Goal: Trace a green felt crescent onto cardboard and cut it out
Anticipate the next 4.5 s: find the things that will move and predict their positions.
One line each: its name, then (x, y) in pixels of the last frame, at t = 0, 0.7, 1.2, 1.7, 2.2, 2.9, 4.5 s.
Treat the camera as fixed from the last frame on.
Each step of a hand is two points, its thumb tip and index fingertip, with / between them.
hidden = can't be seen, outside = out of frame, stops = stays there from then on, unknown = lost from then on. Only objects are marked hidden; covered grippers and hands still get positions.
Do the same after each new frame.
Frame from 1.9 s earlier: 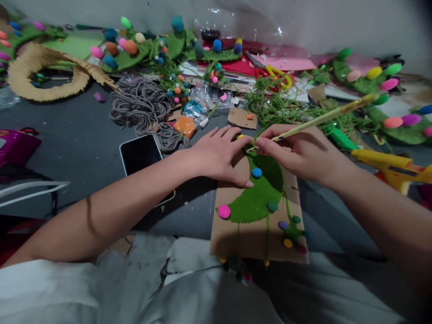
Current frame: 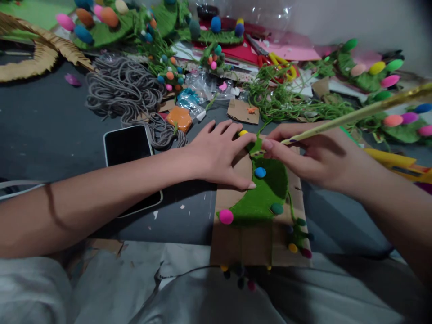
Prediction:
yellow pencil with purple dots: (341, 121) (340, 113) (321, 103) (307, 111) (307, 121) (343, 153) (315, 265)
left hand: (252, 187)/(254, 139) (252, 189)/(255, 139) (253, 189)/(254, 139) (253, 189)/(255, 140) (252, 189)/(254, 140) (252, 187)/(252, 144) (250, 152)/(248, 149)
right hand: (262, 149)/(266, 156) (261, 152)/(268, 161) (257, 155)/(269, 166) (253, 159)/(262, 168) (256, 163)/(261, 172) (267, 177)/(267, 188) (272, 214)/(266, 218)

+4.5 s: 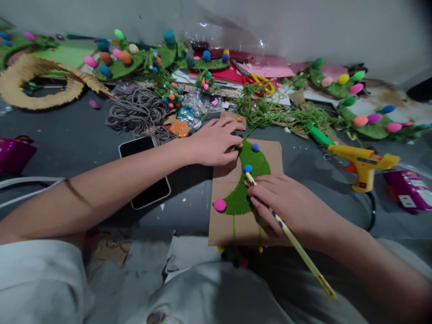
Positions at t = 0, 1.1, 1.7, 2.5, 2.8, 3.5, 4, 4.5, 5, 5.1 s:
yellow pencil with purple dots: (290, 236) hidden (305, 162) (302, 163) (309, 172) (308, 174) (310, 154) (309, 183) (303, 184) (303, 185)
left hand: (237, 153)/(238, 150) (229, 163)/(238, 169) (232, 164)/(236, 168) (230, 162)/(236, 168) (233, 163)/(234, 168) (243, 173)/(236, 170) (243, 178)/(239, 169) (242, 173)/(235, 167) stops

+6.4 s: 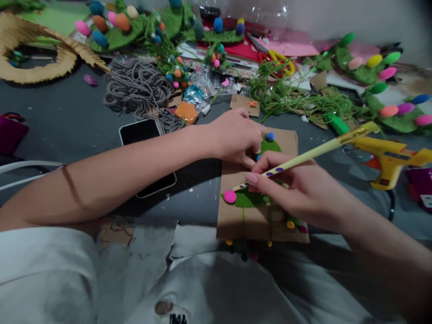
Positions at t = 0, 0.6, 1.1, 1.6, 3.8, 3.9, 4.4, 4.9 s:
yellow pencil with purple dots: (305, 157) (300, 157) (294, 158) (333, 144) outside outside (294, 92) (293, 94)
green felt crescent with pom-poms: (258, 186) (258, 186) (258, 186) (258, 186) outside (319, 22) (292, 50) (292, 50)
left hand: (254, 163)/(245, 158) (255, 163)/(246, 158) (254, 164)/(245, 158) (254, 167)/(246, 159) (232, 164)/(232, 129) (231, 165)/(232, 129) (231, 170)/(237, 132) (228, 167)/(228, 146)
right hand: (248, 178)/(255, 183) (246, 179)/(255, 181) (245, 181)/(255, 181) (274, 163)/(282, 167) outside outside (268, 97)/(267, 112) (247, 114)/(257, 120)

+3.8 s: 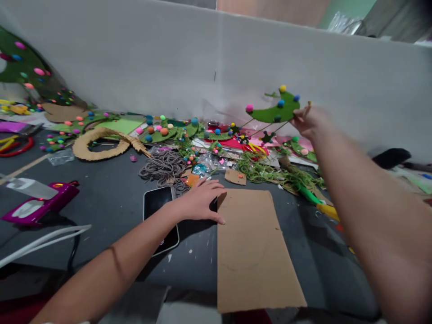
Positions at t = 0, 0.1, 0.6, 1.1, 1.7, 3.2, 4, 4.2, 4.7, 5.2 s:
yellow pencil with purple dots: (307, 110) (304, 127) (262, 178) (263, 179) (262, 180) (262, 181) (260, 178) stops
green felt crescent with pom-poms: (280, 111) (274, 135) (263, 145) stops
brown cardboard sheet: (254, 245) (254, 245) (254, 245) (244, 243) (239, 240) stops
left hand: (226, 226)/(227, 194) (226, 226)/(227, 194) (226, 232)/(231, 197) (223, 228)/(224, 208) (219, 226)/(229, 207) stops
right hand: (295, 103)/(303, 103) (291, 122)/(298, 119) (247, 180)/(250, 186) (236, 188)/(244, 190) (229, 194)/(242, 196) stops

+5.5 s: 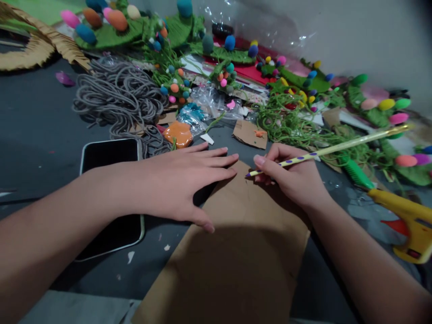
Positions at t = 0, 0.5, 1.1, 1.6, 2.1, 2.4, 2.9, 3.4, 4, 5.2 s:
yellow pencil with purple dots: (327, 151) (331, 140) (324, 133) (322, 130) (329, 132) (331, 131) (327, 131) (328, 136) (328, 127) (334, 153)
brown cardboard sheet: (233, 245) (227, 255) (227, 250) stops
left hand: (218, 230)/(240, 172) (212, 222)/(245, 184) (212, 223)/(247, 183) (213, 223)/(247, 183) (217, 223)/(247, 183) (217, 223)/(247, 183) (216, 224)/(246, 184) (215, 224)/(246, 186) (218, 225)/(246, 186) (213, 225)/(243, 185)
right hand: (249, 161)/(270, 172) (259, 168)/(277, 168) (249, 166)/(272, 173) (249, 168)/(276, 175) (251, 168)/(277, 174) (251, 167)/(276, 174) (249, 169)/(272, 173) (249, 166)/(271, 171) (250, 167)/(278, 175) (248, 162)/(270, 176)

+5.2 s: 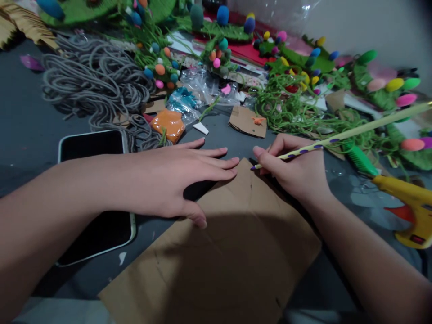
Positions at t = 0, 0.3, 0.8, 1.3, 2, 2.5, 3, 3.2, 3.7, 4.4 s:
yellow pencil with purple dots: (341, 137) (341, 137) (347, 135) (379, 143) (391, 145) outside outside (408, 201) (351, 108) (382, 203)
brown cardboard sheet: (226, 247) (226, 247) (226, 247) (226, 247) (226, 247) (223, 249) (249, 223) (256, 209) (265, 192) (265, 181)
left hand: (210, 220)/(240, 177) (211, 220)/(241, 177) (210, 218)/(242, 177) (206, 219)/(243, 173) (214, 224)/(242, 172) (211, 216)/(245, 173) (227, 189)/(236, 159) (232, 184)/(232, 151) (217, 195)/(231, 166) (222, 183)/(227, 170)
right hand: (245, 152)/(269, 166) (247, 154)/(268, 168) (253, 149)/(273, 165) (271, 162)/(294, 182) (272, 172)/(301, 187) (312, 141)/(323, 168) (324, 175)/(322, 184) (303, 162)/(300, 173) (269, 119)/(279, 144) (292, 174)/(286, 194)

